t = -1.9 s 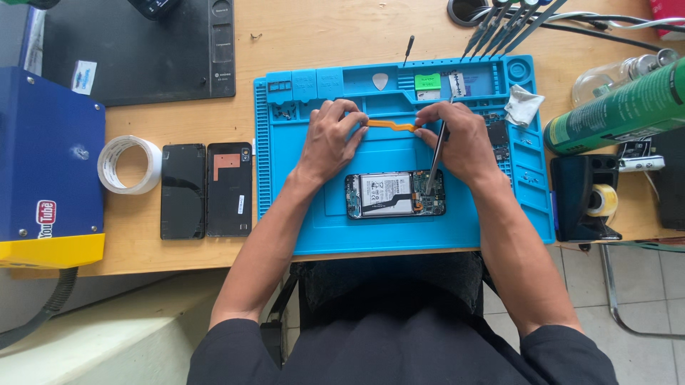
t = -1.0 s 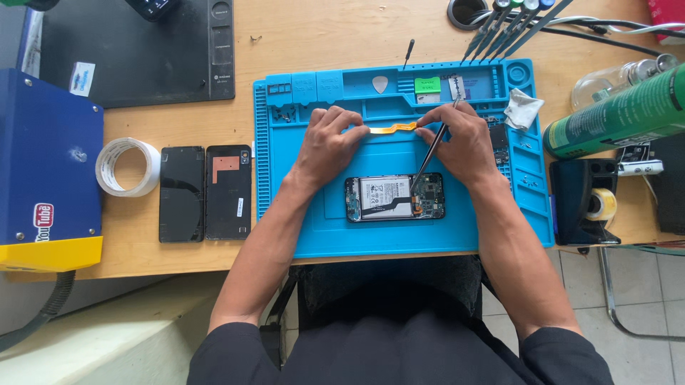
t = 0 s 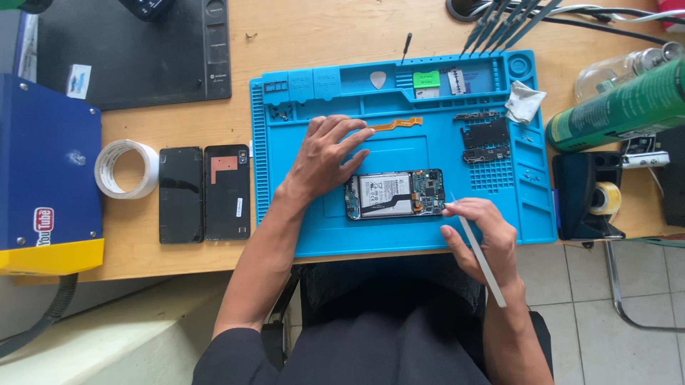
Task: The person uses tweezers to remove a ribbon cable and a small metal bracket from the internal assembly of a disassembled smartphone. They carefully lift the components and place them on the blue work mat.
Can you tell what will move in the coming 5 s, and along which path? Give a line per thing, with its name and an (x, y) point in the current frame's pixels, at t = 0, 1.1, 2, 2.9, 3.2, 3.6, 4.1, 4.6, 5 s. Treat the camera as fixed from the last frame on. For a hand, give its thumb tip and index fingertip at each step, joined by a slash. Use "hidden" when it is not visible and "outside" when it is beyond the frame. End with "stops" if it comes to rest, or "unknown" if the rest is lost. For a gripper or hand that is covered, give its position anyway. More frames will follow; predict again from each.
metal tweezers: (477, 252) (472, 249) (468, 251) (465, 262) (449, 269) (441, 268) stops
left hand: (366, 150)/(374, 135) (376, 225)/(384, 192) (389, 223)/(390, 187) stops
right hand: (443, 226)/(447, 209) (447, 223)/(452, 216) (438, 230)/(443, 222) (436, 239)/(439, 234) (426, 239)/(432, 240) (425, 237)/(428, 238) (421, 243)/(426, 241) stops

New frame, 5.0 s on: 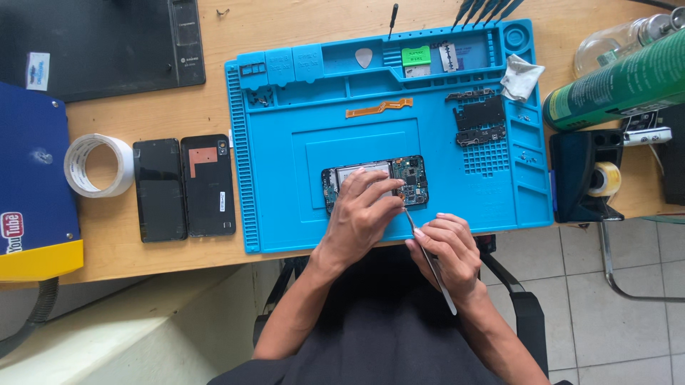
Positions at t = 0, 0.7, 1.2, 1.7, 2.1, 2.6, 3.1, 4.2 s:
left hand: (402, 208)/(403, 205) (395, 206)/(396, 202) (395, 206)/(397, 201) (397, 209)/(400, 203) (342, 204)/(355, 190) (326, 201)/(333, 185) stops
right hand: (406, 238)/(412, 233) (412, 230)/(417, 225) (404, 235)/(409, 227) (401, 235)/(407, 225) (406, 227)/(410, 226) (402, 234)/(404, 232) (397, 233)/(398, 230) (400, 236)/(405, 229)

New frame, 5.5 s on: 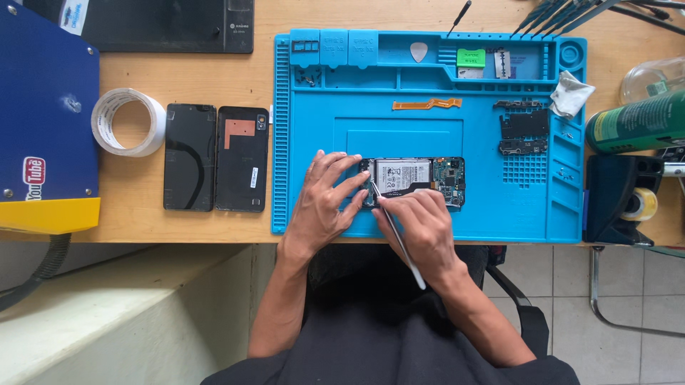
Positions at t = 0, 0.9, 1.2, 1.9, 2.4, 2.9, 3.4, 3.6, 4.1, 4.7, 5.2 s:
metal tweezers: (397, 235) (387, 238) (396, 239) (562, 235) (461, 167) (390, 131) (351, 137) (360, 138) (444, 206) (475, 266) (469, 260)
thin white antenna cable: (376, 192) (377, 194) (385, 199) (566, 167) (450, 113) (388, 71) (344, 94) (341, 97) (370, 101) stops
right hand: (378, 209)/(378, 202) (372, 207)/(374, 208) (377, 209)/(380, 208) (548, 197)/(554, 201) (438, 130)/(443, 135) (370, 101)/(375, 108) (329, 114)/(335, 113) (330, 124)/(328, 112) (409, 186)/(416, 169) (450, 238)/(457, 233) (444, 232)/(450, 227)

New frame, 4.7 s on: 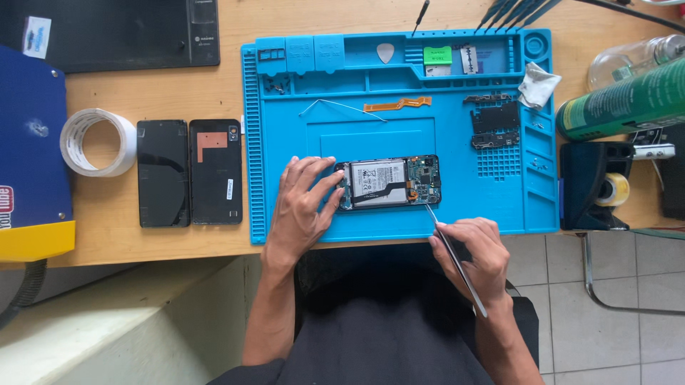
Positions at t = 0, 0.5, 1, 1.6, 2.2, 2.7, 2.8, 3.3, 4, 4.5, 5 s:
metal tweezers: (456, 261) (450, 256) stops

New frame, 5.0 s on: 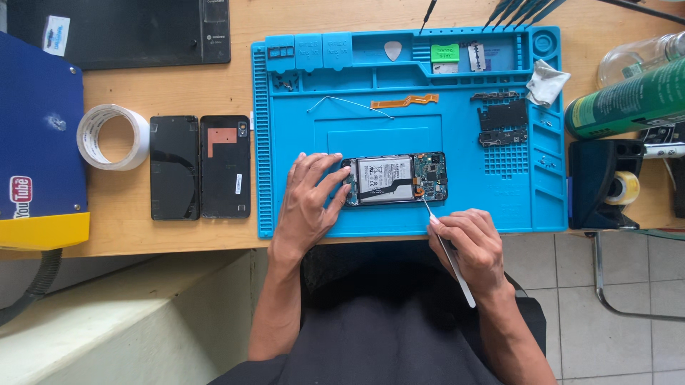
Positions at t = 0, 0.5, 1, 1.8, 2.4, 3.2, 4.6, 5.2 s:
metal tweezers: (448, 252) (447, 253) (452, 259) (422, 253) (405, 259) (384, 254) (382, 254) (378, 255)
right hand: (428, 222)/(433, 232) (426, 222)/(432, 231) (426, 224)/(430, 233) (393, 223)/(400, 222) (380, 235)/(383, 228) (362, 230)/(364, 225) stops

